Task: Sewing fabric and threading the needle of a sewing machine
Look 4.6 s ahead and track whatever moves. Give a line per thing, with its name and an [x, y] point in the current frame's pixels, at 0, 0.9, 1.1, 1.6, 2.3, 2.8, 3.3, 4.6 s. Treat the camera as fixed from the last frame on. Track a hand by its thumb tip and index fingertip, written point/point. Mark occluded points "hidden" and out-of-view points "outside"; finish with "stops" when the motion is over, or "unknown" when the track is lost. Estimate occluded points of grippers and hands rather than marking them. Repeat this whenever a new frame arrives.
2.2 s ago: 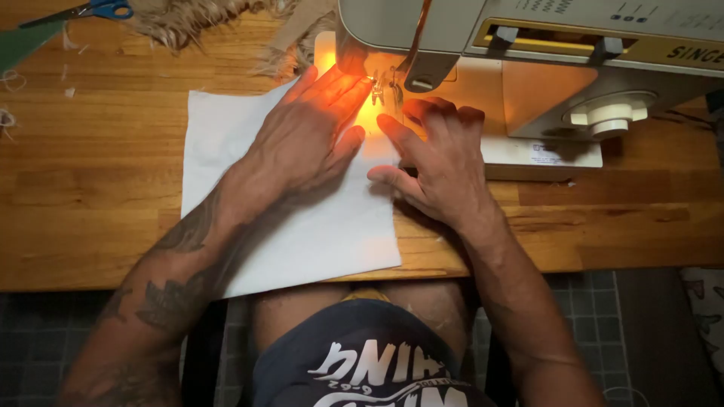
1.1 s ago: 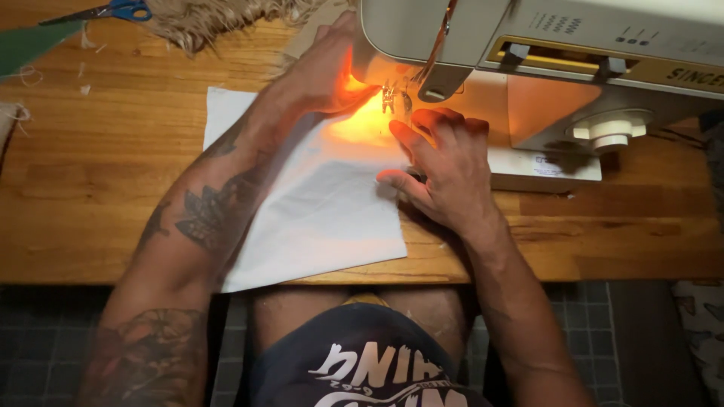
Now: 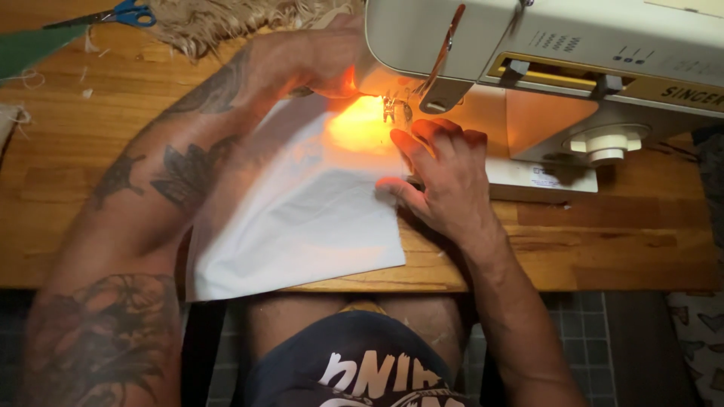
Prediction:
white fabric piece: [303, 201] [301, 200] [302, 199] [302, 200] [302, 197] [303, 198] [301, 193] [296, 180]
left hand: [357, 79]/[376, 71] [339, 94]/[326, 88] [340, 84]/[354, 59] [372, 106]/[357, 83] [377, 113]/[352, 84] [347, 88]/[365, 89] [321, 6]/[291, 25] [255, 173]/[226, 120]
right hand: [378, 186]/[395, 135] [376, 187]/[399, 134] [378, 188]/[400, 136] [379, 185]/[400, 133] [380, 183]/[401, 133] [380, 182]/[401, 133] [379, 183]/[401, 134] [371, 210]/[390, 151]

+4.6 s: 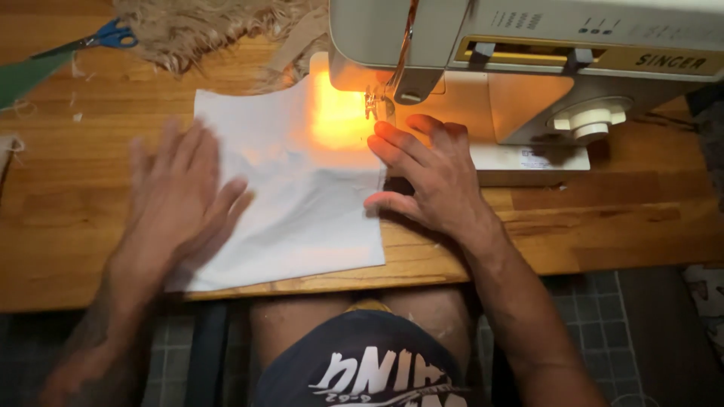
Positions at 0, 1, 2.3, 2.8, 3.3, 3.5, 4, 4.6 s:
white fabric piece: [285, 183] [293, 194] [298, 184] [295, 173] [288, 160] [293, 154] [296, 161] [289, 172]
left hand: [244, 180]/[213, 130] [343, 119]/[362, 84] [343, 123]/[363, 80] [346, 108]/[362, 76] [336, 248]/[316, 232] [311, 237]/[303, 225] [282, 252]/[269, 231] [160, 253]/[170, 244]
right hand: [362, 207]/[374, 145] [364, 205]/[374, 141] [364, 197]/[377, 136] [363, 194]/[375, 141] [378, 207]/[393, 207] [374, 217]/[382, 225] [398, 246]/[390, 241] [379, 263]/[374, 251]

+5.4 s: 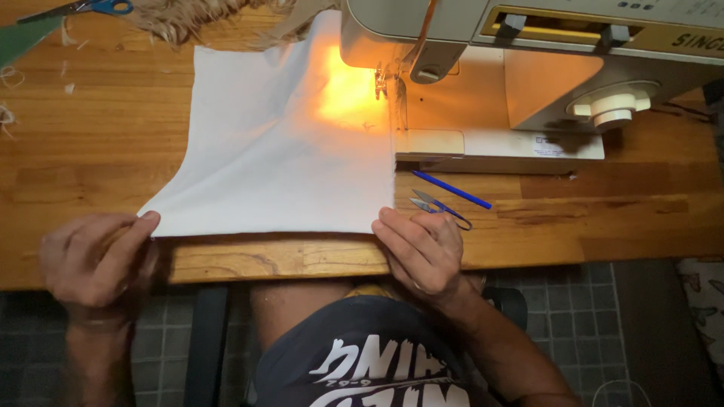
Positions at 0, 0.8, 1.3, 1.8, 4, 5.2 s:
white fabric piece: [288, 141] [295, 126] [299, 114] [299, 104] [258, 99] [261, 101]
left hand: [149, 230]/[154, 216] [152, 210]/[157, 197] [157, 190]/[160, 178] [140, 170]/[161, 162] [369, 90]/[352, 54] [323, 72]/[315, 88]
right hand: [381, 235]/[375, 223] [387, 208]/[380, 195] [394, 190]/[383, 178] [398, 170]/[384, 160] outside [427, 97]/[446, 99]

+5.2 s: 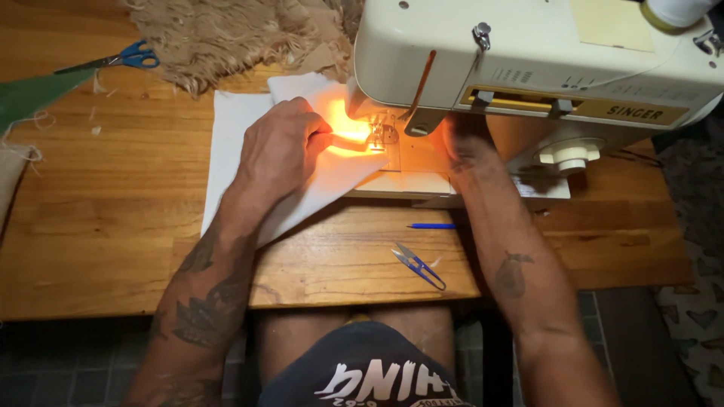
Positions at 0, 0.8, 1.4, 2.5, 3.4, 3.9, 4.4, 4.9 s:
white fabric piece: [271, 164] [248, 164] [203, 164] [221, 184] [206, 177] stops
small blue thread snips: [420, 267] [420, 267] [420, 267] [320, 154] [372, 252] stops
white sewing thread: hidden hidden hidden [304, 145] [389, 162] [396, 161] [369, 174] [357, 155]
metal bobbin cover slide plate: [387, 159] [372, 168] [373, 177] hidden [378, 179] stops
left hand: [323, 135]/[316, 147] [236, 133]/[230, 134] [314, 133]/[317, 124] [284, 142]/[287, 143] [380, 148]/[371, 143] [388, 147]/[388, 153] [308, 174]/[320, 184] [341, 168]/[341, 169]
right hand: [412, 153]/[429, 155] [368, 194]/[383, 161] [370, 191]/[381, 175] [320, 165]/[331, 154] [400, 193]/[410, 178] [432, 188]/[430, 177] [424, 175]/[421, 164] [493, 155]/[490, 141]

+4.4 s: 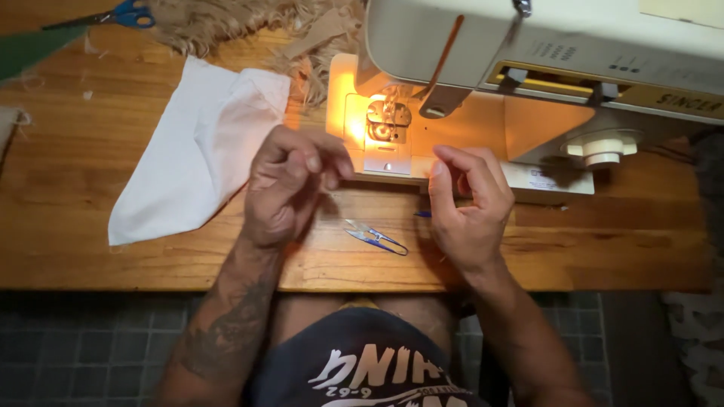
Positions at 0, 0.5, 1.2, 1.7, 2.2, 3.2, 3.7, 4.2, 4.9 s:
white sewing thread: [379, 156] [367, 135] [334, 174] [338, 170] [352, 175] [361, 162] [354, 90] [469, 85] [530, 112]
left hand: [312, 153]/[324, 165] [349, 148]/[348, 148] [320, 185]/[323, 187] [328, 182]/[329, 183] [336, 184]/[340, 183] [345, 170]/[347, 162] [353, 87]/[334, 89] [484, 61]/[460, 49] [515, 123]/[522, 114]
right hand: [440, 161]/[437, 147] [521, 143]/[519, 127] [530, 44]/outside outside outside outside outside [460, 109]/[477, 51] [626, 60]/[591, 29]

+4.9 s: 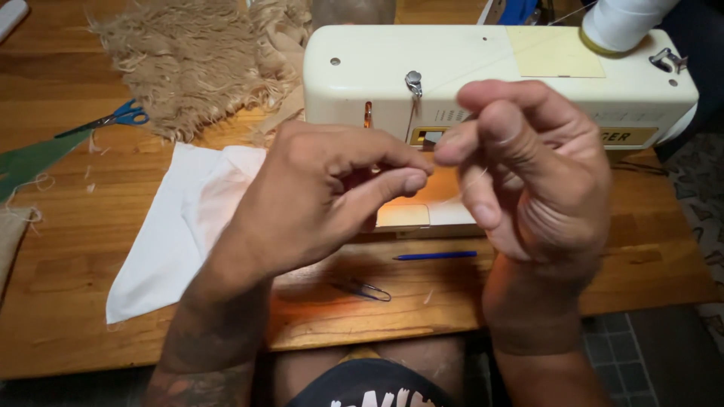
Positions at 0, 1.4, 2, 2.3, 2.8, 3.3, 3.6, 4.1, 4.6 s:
small blue thread snips: [362, 291] [362, 291] [362, 291] [345, 284] [378, 294] [366, 286] [386, 278] hidden hidden
white sewing thread: [436, 165] [419, 158] [389, 195] [326, 233] [336, 250] [340, 252] [345, 253] [402, 318] [355, 223]
left hand: [423, 176]/[430, 167] [410, 201]/[402, 122] [385, 209]/[392, 210] [325, 236]/[326, 237] [331, 263]/[335, 262] [346, 274]/[352, 274] [348, 274]/[352, 274] [390, 314]/[396, 308] [346, 233]/[350, 230]
right hand: [499, 117]/[469, 96] [424, 170]/[437, 154] [401, 208]/[403, 198] [356, 288]/[361, 268] [389, 282]/[364, 287] [376, 276]/[353, 293] [391, 285]/[390, 287] [381, 330]/[406, 249] [355, 243]/[364, 228]

